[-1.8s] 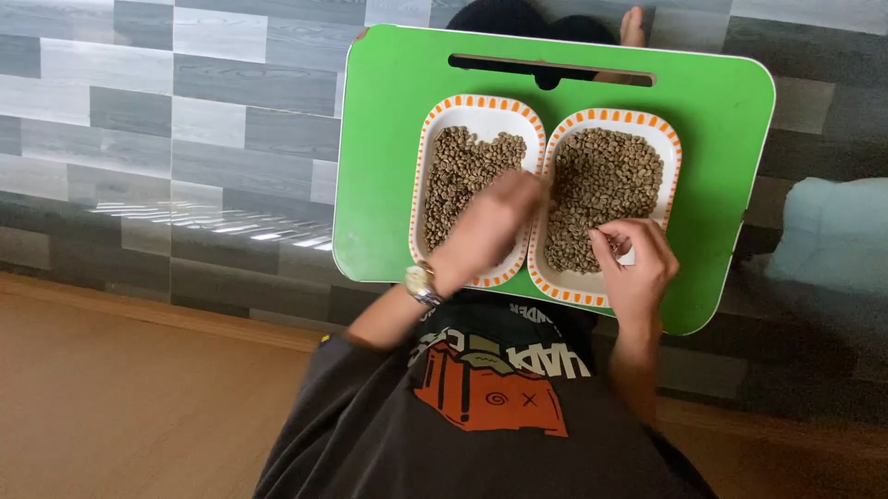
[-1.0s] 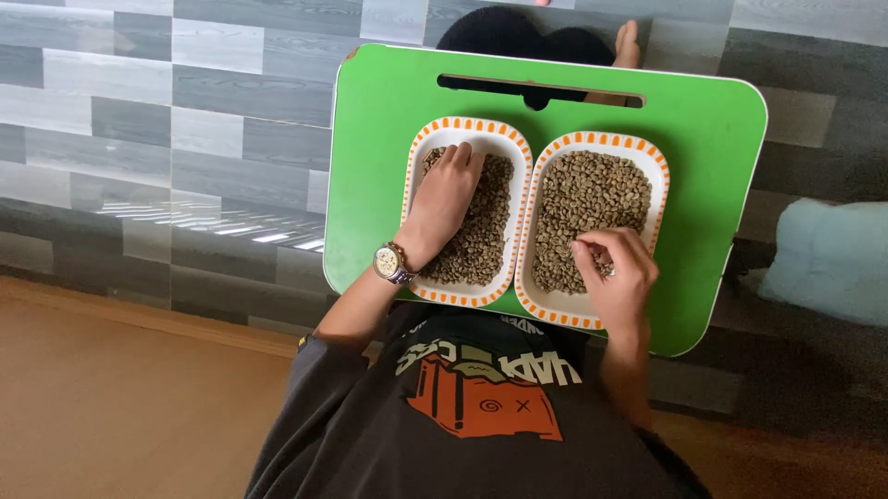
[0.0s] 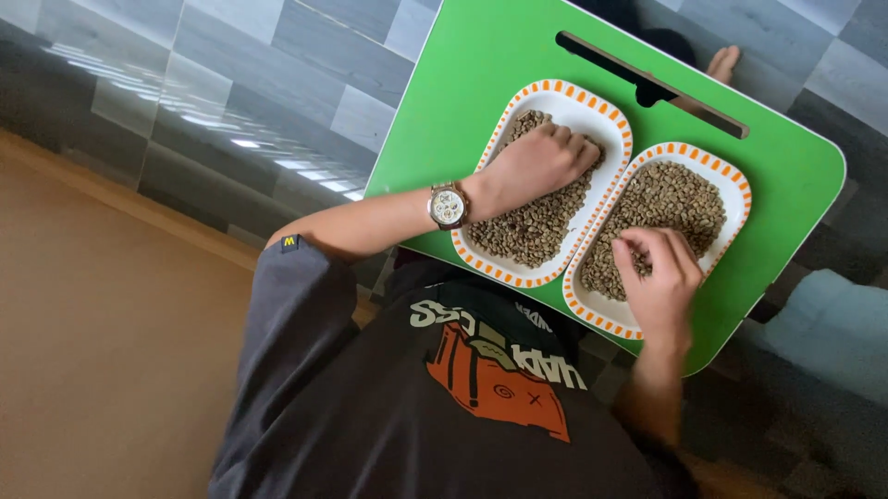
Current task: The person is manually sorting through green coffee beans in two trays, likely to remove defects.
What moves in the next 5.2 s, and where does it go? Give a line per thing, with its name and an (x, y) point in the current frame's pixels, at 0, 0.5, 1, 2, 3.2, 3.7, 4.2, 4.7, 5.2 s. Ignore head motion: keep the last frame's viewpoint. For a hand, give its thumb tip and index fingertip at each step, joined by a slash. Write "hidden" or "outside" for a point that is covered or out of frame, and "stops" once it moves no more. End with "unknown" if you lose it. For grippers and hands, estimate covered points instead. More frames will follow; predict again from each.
left hand: (575, 154)/(573, 149) (588, 203)/(591, 203) (619, 237)/(613, 246) (585, 201)/(577, 186) (568, 171)/(595, 147) (574, 183)/(591, 168) (584, 189)/(596, 179) (602, 213)/(614, 211) (644, 259)/(646, 247)
right hand: (622, 235)/(627, 235) (606, 217)/(608, 210) (626, 251)/(619, 250) (741, 103)/(765, 82) (597, 176)/(604, 157) (600, 172)/(600, 165) (593, 185)/(600, 183) (626, 222)/(635, 228) (662, 234)/(667, 242)

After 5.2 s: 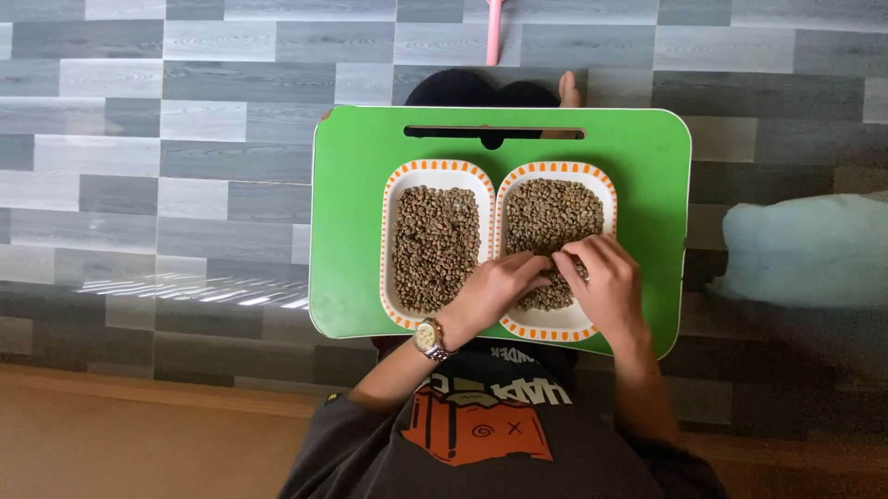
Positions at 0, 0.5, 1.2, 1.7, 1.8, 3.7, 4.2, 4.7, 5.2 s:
left hand: (547, 278)/(544, 267) (457, 233)/(433, 219) (452, 232)/(451, 228) (498, 269)/(494, 267) (507, 277)/(502, 275) (495, 266)/(498, 262) (492, 268)/(495, 261) (473, 269)/(461, 264) (474, 253)/(464, 235)
right hand: (559, 251)/(568, 255) (557, 253)/(562, 261) (547, 256)/(552, 262) (533, 266)/(534, 267) (522, 271)/(524, 271) unknown

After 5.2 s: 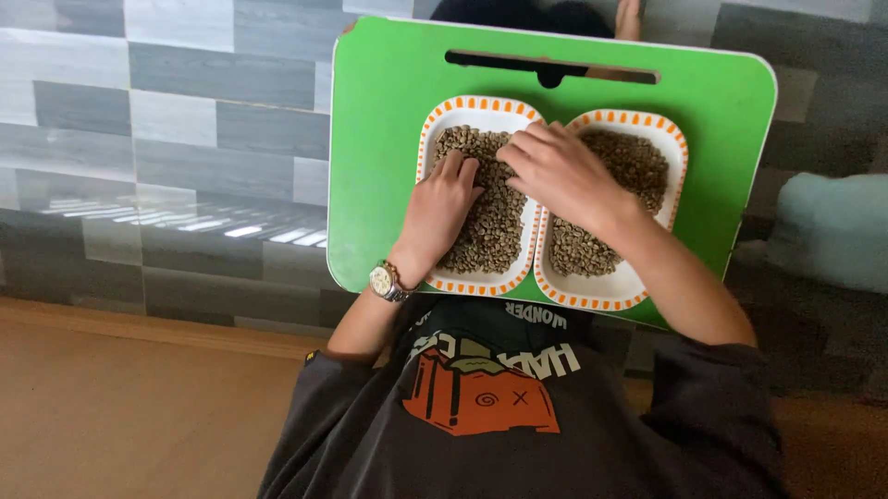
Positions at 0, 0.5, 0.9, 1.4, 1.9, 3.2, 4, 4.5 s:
left hand: (477, 192)/(468, 171) (472, 189)/(470, 171) (469, 184)/(475, 174) (468, 185)/(471, 184) (489, 204)/(495, 200) (569, 237)/(588, 208) (519, 236)/(533, 205) (466, 216)/(472, 192)
right hand: (511, 174)/(508, 150) (495, 170)/(493, 158) (495, 169)/(494, 165) (493, 186)/(487, 179) (550, 214)/(547, 211) (608, 221)/(604, 211) (530, 225)/(531, 217) (488, 200)/(494, 160)

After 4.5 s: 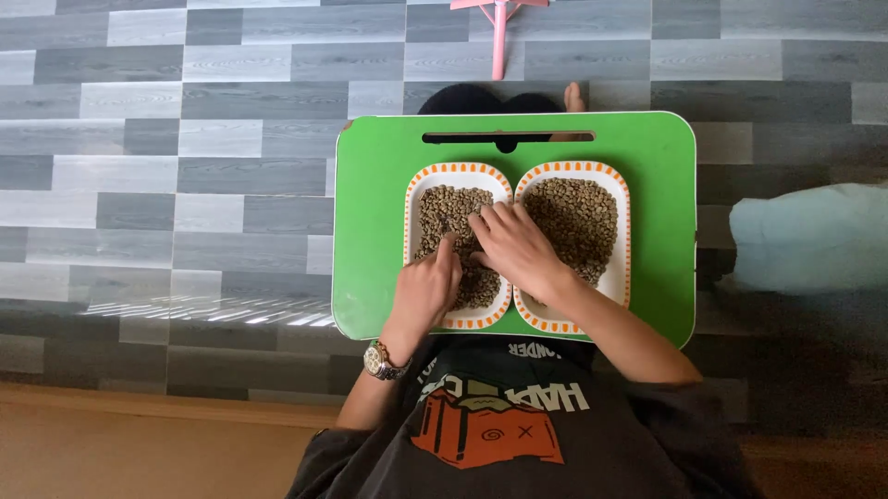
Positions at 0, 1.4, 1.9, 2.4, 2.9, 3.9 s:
left hand: (452, 259)/(456, 239) (472, 260)/(459, 243) (470, 252)/(469, 243) (470, 246)/(471, 247) (475, 246)/(476, 239) (464, 245)/(465, 238)
right hand: (476, 250)/(475, 216) (472, 242)/(466, 237) (472, 243)/(468, 242) (478, 239)/(472, 237) (479, 243)/(477, 239) (534, 246)/(532, 243)

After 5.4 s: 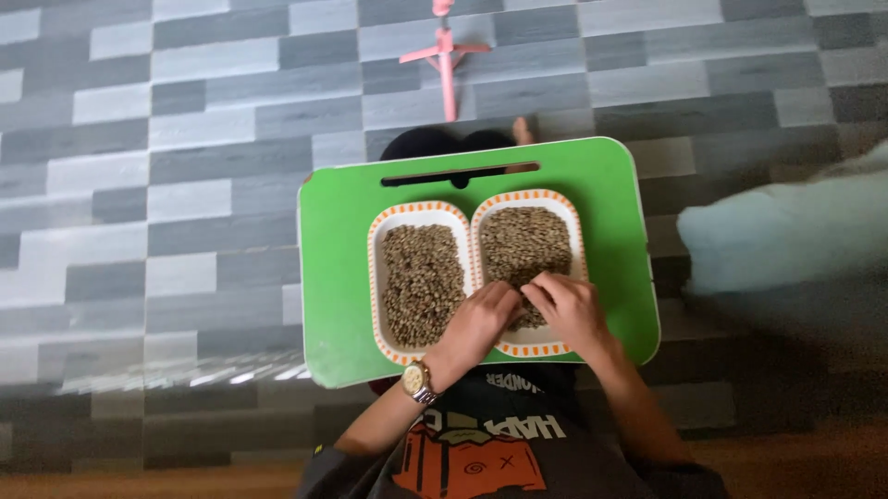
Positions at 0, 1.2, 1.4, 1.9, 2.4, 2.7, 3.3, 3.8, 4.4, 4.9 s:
green coffee bean: hidden hidden hidden hidden hidden hidden (425, 263) (425, 270) (430, 270) (438, 276)
left hand: (523, 307)/(513, 310) (667, 417)/(670, 414) (618, 390)/(613, 394) (405, 273)/(411, 248) (417, 267)/(424, 260) (419, 272)/(427, 263) (416, 269)/(422, 264) (418, 276)/(424, 269) (422, 275)/(427, 272) (439, 281)/(439, 280)
right hand: (528, 282)/(537, 296) (474, 289)/(479, 283) (460, 282)/(461, 263) (441, 257)/(441, 239) (443, 258)/(440, 253) (445, 260)/(438, 258) (435, 266)/(430, 262) (433, 270)/(430, 269) (439, 271)/(434, 270) (449, 274)/(441, 271)

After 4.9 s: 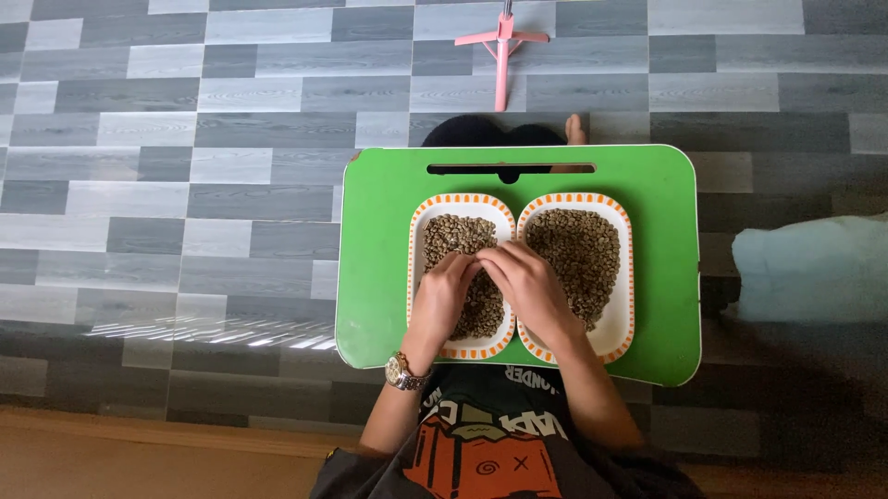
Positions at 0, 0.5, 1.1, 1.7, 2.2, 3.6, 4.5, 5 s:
left hand: (478, 265)/(477, 264) (519, 286)/(522, 283) (542, 300)/(537, 296) (558, 300)/(547, 298) (559, 305)/(546, 301) (457, 245)/(455, 218) (462, 249)/(466, 248) (471, 259)/(468, 256)
right hand: (487, 259)/(478, 255) (552, 273)/(545, 270) (564, 277)/(567, 269) (559, 295)/(559, 297) (566, 294)/(570, 293) (566, 281)/(567, 274) (555, 281)/(556, 280) (551, 286)/(551, 284)

